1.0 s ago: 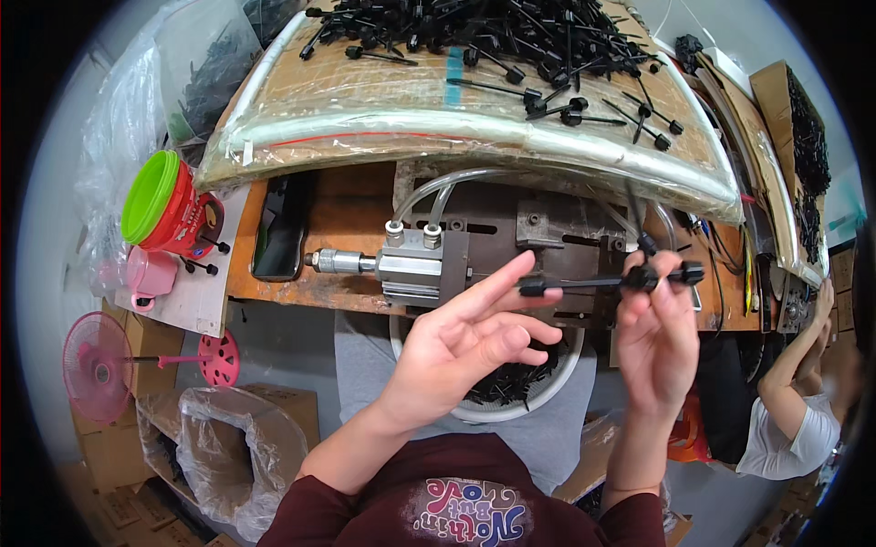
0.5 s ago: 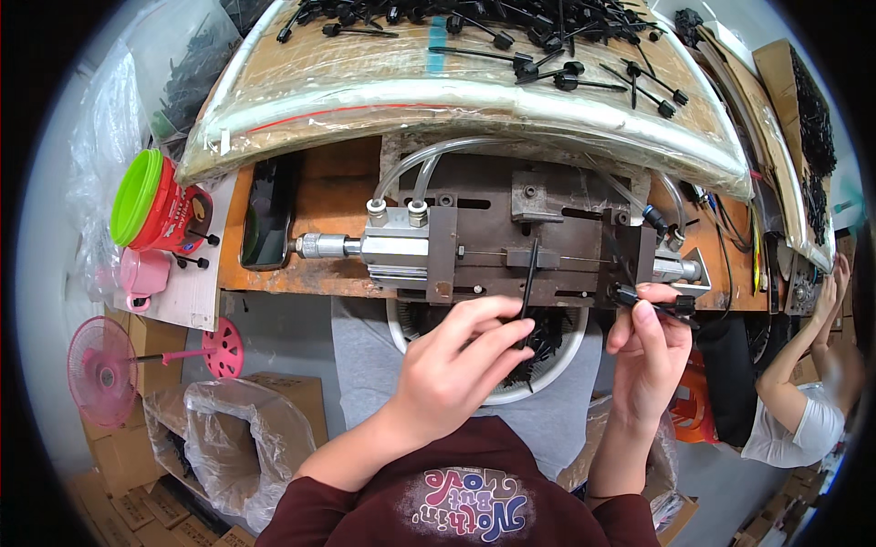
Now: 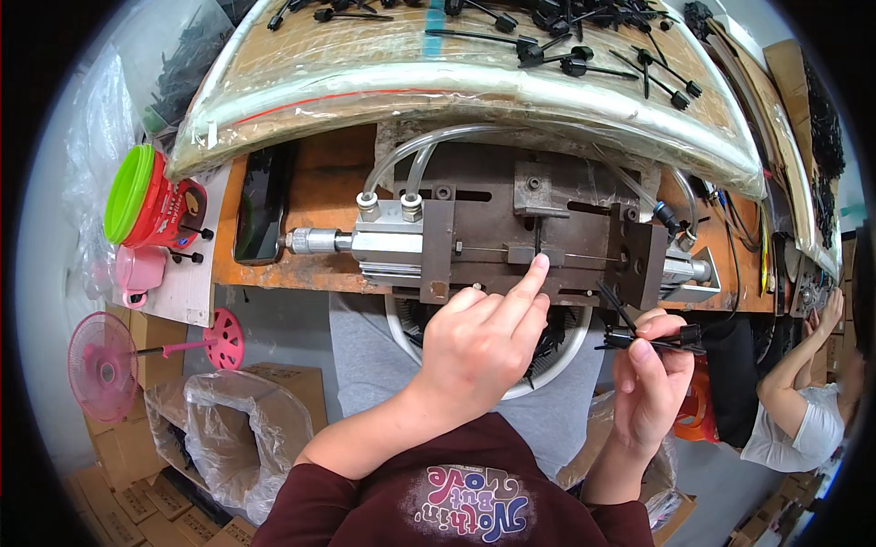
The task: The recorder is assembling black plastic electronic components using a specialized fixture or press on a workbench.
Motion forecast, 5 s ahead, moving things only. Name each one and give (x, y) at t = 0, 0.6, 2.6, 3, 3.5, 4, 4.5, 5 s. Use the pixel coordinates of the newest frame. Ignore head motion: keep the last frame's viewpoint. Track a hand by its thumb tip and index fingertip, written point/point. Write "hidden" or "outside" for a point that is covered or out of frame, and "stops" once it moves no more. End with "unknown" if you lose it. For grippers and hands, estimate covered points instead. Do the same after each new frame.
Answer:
black plastic stem with cap: hidden hidden (645, 330) (570, 305) (540, 248) (540, 244) (540, 243) hidden
handful of black plastic capped stems: (652, 338) (628, 335) (664, 359) (605, 342) (645, 373) (659, 374) (623, 351) (561, 289)
left hand: (535, 324)/(536, 304) (533, 324)/(534, 303) (537, 327)/(542, 301) (568, 377)/(585, 354) (521, 337)/(535, 308) (524, 323)/(533, 300) (518, 331)/(534, 302) (511, 400)/(523, 377)
right hand: (629, 347)/(643, 332) (611, 345)/(622, 331) (647, 349)/(652, 327) (590, 338)/(573, 310) (625, 366)/(637, 314) (676, 438)/(666, 319) (577, 380)/(618, 364) (556, 335)/(561, 318)

